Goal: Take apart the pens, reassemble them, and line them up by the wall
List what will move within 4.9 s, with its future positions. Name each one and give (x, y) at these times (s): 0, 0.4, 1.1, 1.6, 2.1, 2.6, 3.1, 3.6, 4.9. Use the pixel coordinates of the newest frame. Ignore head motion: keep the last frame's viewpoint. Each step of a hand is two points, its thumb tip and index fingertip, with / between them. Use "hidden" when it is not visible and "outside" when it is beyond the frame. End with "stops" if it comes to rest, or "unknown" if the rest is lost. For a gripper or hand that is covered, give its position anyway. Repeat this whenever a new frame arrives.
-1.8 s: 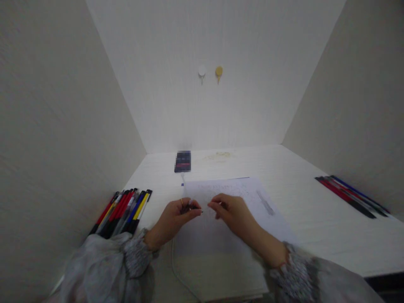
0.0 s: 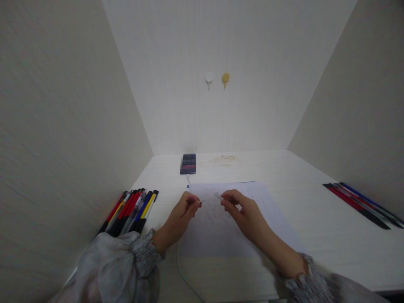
white and gray pen: (213, 198) (213, 205) (215, 217) (215, 215) (216, 216) (215, 214) (215, 215) (219, 204) (219, 212)
left hand: (197, 201)/(199, 204) (202, 209)/(201, 209) (204, 218)/(206, 217) (201, 219)/(203, 208) (201, 219)/(203, 208) (201, 218)/(203, 209) (201, 219)/(203, 209) (194, 198)/(186, 186) (199, 204)/(196, 204)
right hand: (224, 202)/(221, 201) (224, 208)/(218, 204) (221, 213)/(215, 209) (222, 214)/(217, 214) (222, 218)/(217, 208) (223, 220)/(217, 213) (223, 216)/(218, 217) (227, 211)/(223, 206) (230, 215)/(225, 214)

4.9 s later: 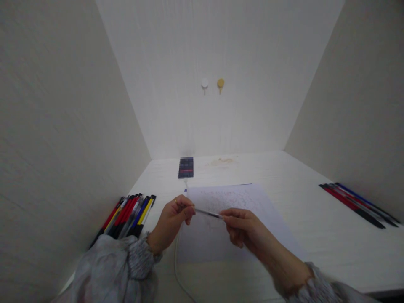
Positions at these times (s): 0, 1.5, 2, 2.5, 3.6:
white and gray pen: (216, 215) (275, 210) (277, 209) (276, 205) (272, 206)
left hand: (196, 208)/(193, 208) (207, 223)/(206, 220) (206, 225)/(205, 221) (206, 226)/(206, 222) (207, 231)/(208, 228)
right hand: (227, 218)/(222, 217) (291, 185)/(286, 185) (290, 185)/(295, 199) (269, 192)/(270, 201) (268, 196)/(266, 211)

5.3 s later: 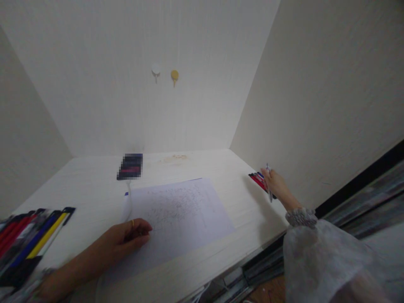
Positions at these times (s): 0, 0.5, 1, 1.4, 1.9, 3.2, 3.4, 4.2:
white and gray pen: (269, 183) hidden hidden hidden hidden hidden (248, 184) (248, 184)
blue pen barrel: (39, 234) (39, 234) (39, 234) (39, 234) (39, 234) (125, 210) (135, 228) (169, 216)
black pen grip section: (9, 269) (9, 269) (9, 269) (9, 269) hidden hidden (76, 232) (140, 219)
right hand: (261, 171)/(260, 178) (248, 181)/(252, 181) (259, 187)/(258, 186) (254, 184)/(255, 184) (224, 189)/(226, 189) (211, 191)/(211, 192) (180, 210)/(176, 211) (186, 209)/(182, 216)

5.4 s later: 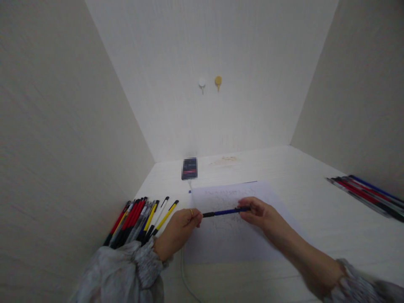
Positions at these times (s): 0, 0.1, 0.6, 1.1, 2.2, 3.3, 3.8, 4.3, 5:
blue pen barrel: (229, 211) (229, 217) (227, 212) (227, 210) (247, 202) (260, 198) (261, 202) (263, 205) (263, 205)
left hand: (201, 215)/(201, 228) (201, 215)/(202, 223) (200, 215)/(201, 220) (199, 214)/(199, 226) (198, 213)/(198, 221) (195, 211)/(193, 215) (199, 211)/(193, 220) (206, 228)/(213, 219) (202, 218)/(206, 212)
right hand: (242, 213)/(242, 211) (241, 207)/(239, 211) (239, 202)/(237, 209) (238, 211)/(240, 209) (255, 201)/(254, 199) (270, 203)/(268, 204) (265, 207)/(265, 206) (229, 202)/(225, 204) (221, 204)/(222, 206)

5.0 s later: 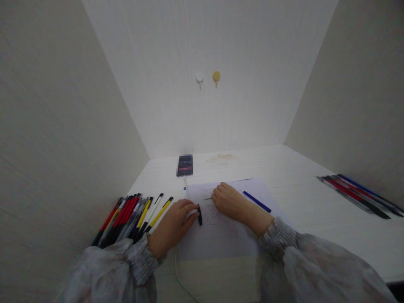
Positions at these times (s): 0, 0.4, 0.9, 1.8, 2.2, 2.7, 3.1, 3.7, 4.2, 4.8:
blue pen barrel: (258, 202) (258, 202) (258, 202) (258, 202) (258, 202) (258, 202) (254, 200) (250, 196) (252, 197) (262, 207)
thin dark ink refill: (211, 198) (220, 202) (209, 211) (221, 204) (223, 212) stops
left hand: (196, 215)/(201, 208) (197, 216)/(202, 210) (199, 218)/(203, 204) (198, 217)/(202, 213) (199, 220)/(205, 218) (200, 222)/(204, 214) (200, 224)/(205, 217) stops
right hand: (216, 201)/(217, 202) (227, 202)/(226, 206) (215, 209)/(216, 214) (227, 211)/(222, 209) (201, 220)/(204, 223) (212, 214)/(214, 214) (232, 195)/(233, 196) (241, 207)/(243, 210) (256, 199)/(261, 202) (260, 202)/(268, 212)

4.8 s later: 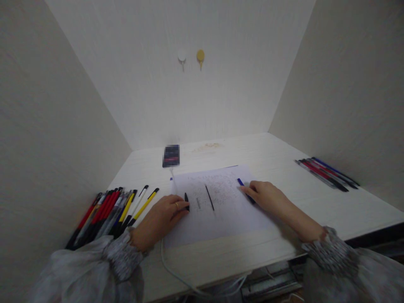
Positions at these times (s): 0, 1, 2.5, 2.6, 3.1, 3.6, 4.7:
thin dark ink refill: (210, 198) (210, 198) (197, 194) (197, 194) (189, 196) (191, 204) (193, 208)
small metal spring: (198, 203) (198, 203) hidden hidden hidden (179, 194) (183, 201)
left hand: (186, 211)/(192, 204) (175, 194)/(174, 195) (180, 198)/(181, 199) (180, 197)/(181, 200) (182, 199)/(181, 201) (170, 185)/(173, 191) (183, 203)/(182, 197)
right hand: (245, 186)/(251, 195) (275, 169)/(274, 178) (197, 203)/(199, 203) (200, 203)/(200, 201) (186, 207)/(185, 210) (193, 208)/(197, 224) (191, 213)/(193, 217)

